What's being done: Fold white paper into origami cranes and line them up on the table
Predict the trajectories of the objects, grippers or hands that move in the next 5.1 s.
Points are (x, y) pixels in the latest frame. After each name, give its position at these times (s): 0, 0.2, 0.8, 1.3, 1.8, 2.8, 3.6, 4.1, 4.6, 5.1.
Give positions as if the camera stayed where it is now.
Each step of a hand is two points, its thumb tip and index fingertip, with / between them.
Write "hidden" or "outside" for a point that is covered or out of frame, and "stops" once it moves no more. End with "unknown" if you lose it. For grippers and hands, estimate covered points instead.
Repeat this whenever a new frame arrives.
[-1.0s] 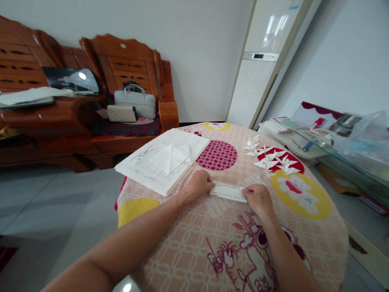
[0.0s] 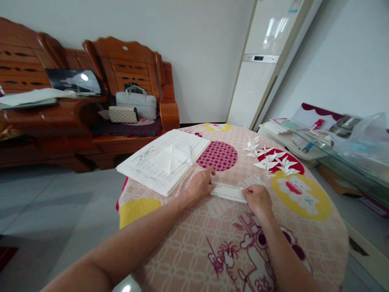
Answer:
small white origami paper with printed text: (229, 193) (230, 193) (232, 194) (229, 192) (233, 194) (229, 192) (232, 190) (227, 201) (228, 197) (226, 196)
left hand: (210, 185)/(215, 177) (213, 189)/(226, 187) (214, 200)/(229, 202) (214, 200)/(229, 204) (213, 200)/(229, 202) (209, 186)/(217, 177) (220, 192)/(229, 188) (213, 204)/(225, 202) (215, 194)/(220, 186) (211, 190)/(213, 174)
right hand: (244, 190)/(244, 194) (244, 190)/(244, 194) (245, 189)/(245, 193) (233, 199)/(230, 201) (251, 201)/(250, 203) (244, 188)/(243, 189) (247, 191)/(247, 191) (244, 206)/(232, 204) (240, 197)/(239, 204) (240, 196)/(242, 205)

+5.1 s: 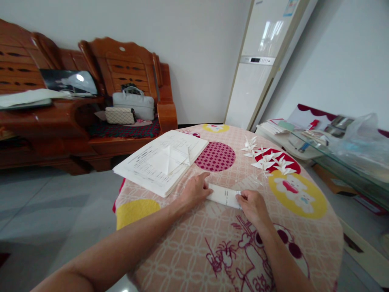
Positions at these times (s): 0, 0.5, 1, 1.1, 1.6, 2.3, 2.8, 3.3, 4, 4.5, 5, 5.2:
small white origami paper with printed text: (224, 196) (223, 196) (223, 196) (223, 196) (224, 196) (229, 197) (229, 197) (224, 194) (226, 196) (224, 195) (231, 184) (234, 178)
left hand: (209, 190)/(211, 175) (209, 190)/(209, 172) (209, 190)/(209, 171) (209, 190)/(209, 171) (208, 190)/(210, 171) (212, 199)/(227, 200) (209, 203)/(224, 207) (213, 205)/(226, 210) (212, 206)/(223, 208) (196, 194)/(203, 194) (225, 183)/(228, 170) (225, 163)/(226, 159)
right hand: (238, 195)/(240, 205) (239, 195)/(240, 204) (239, 195)/(241, 203) (239, 195)/(241, 203) (240, 195)/(241, 202) (239, 194)/(241, 201) (242, 192)/(242, 197) (229, 204)/(227, 205) (232, 202)/(232, 204) (240, 192)/(239, 196) unknown

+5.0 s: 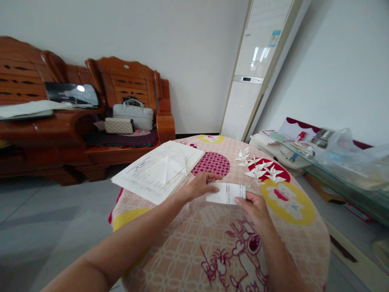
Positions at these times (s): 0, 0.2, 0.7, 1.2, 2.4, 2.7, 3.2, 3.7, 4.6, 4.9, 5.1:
small white origami paper with printed text: (226, 193) (228, 187) (222, 188) (219, 186) (217, 193) (218, 193) (220, 194) (220, 195) (221, 195) (222, 194) (222, 191)
left hand: (220, 192)/(223, 179) (220, 173)/(221, 169) (216, 176)/(214, 167) (216, 182)/(214, 177) (209, 189)/(211, 185) (210, 189)/(211, 186) (213, 188)/(212, 185) (213, 190)/(215, 187) (214, 186)/(215, 188) stops

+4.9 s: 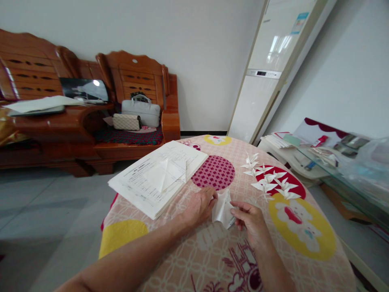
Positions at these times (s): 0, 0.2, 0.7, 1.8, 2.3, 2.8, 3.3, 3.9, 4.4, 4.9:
small white origami paper with printed text: (222, 209) (222, 205) (224, 205) (223, 217) (223, 218) (223, 218) (222, 223) (219, 221) stops
left hand: (214, 199)/(216, 201) (215, 198)/(216, 201) (220, 201)/(225, 199) (226, 206)/(224, 206) (226, 207)/(223, 208) (225, 207)/(227, 203) (226, 207)/(221, 210) (219, 208)/(218, 210) (214, 210)/(219, 207) (211, 215)/(220, 221)
right hand: (232, 209)/(230, 204) (232, 206)/(230, 202) (234, 204)/(229, 201) (231, 209)/(225, 208) (230, 209)/(225, 209) (230, 210)/(224, 210) (228, 211)/(226, 212) (227, 214)/(228, 222) (225, 214)/(227, 220) (224, 214)/(226, 220)

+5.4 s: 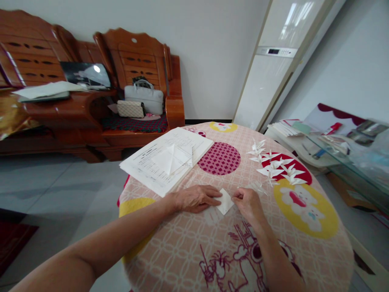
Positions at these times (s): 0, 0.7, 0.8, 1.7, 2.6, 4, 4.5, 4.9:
small white origami paper with printed text: (224, 202) (222, 201) (222, 201) (224, 200) (223, 202) (227, 190) stops
left hand: (211, 206)/(223, 208) (213, 215)/(223, 209) (213, 213)/(222, 209) (215, 209)/(223, 206) (220, 195)/(225, 190) (221, 190)/(225, 174) (221, 192)/(228, 194) (225, 198)/(229, 194)
right hand: (234, 198)/(233, 201) (234, 210)/(225, 209) (234, 210)/(224, 206) (233, 218)/(221, 214) (234, 198)/(228, 195) (235, 186)/(235, 195) (238, 192)/(230, 190) (240, 200)/(230, 193)

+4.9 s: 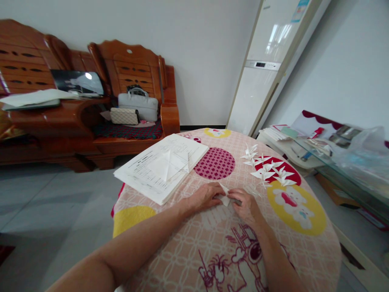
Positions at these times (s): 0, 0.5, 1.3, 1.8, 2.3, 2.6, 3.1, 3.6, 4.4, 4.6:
left hand: (221, 202)/(225, 198) (224, 200)/(224, 201) (221, 198)/(222, 200) (222, 194)/(220, 196) (223, 196)/(221, 198) (223, 196)/(221, 198) (221, 195)/(219, 197) (221, 195)/(219, 197) (220, 195)/(219, 197) (213, 196)/(214, 198)
right hand: (236, 203)/(226, 197) (234, 201)/(226, 198) (231, 199)/(228, 202) (230, 196)/(229, 202) (230, 199)/(230, 202) (230, 199)/(229, 203) (230, 199)/(230, 205) (229, 198)/(230, 204) (227, 195)/(224, 193) (226, 196)/(223, 196)

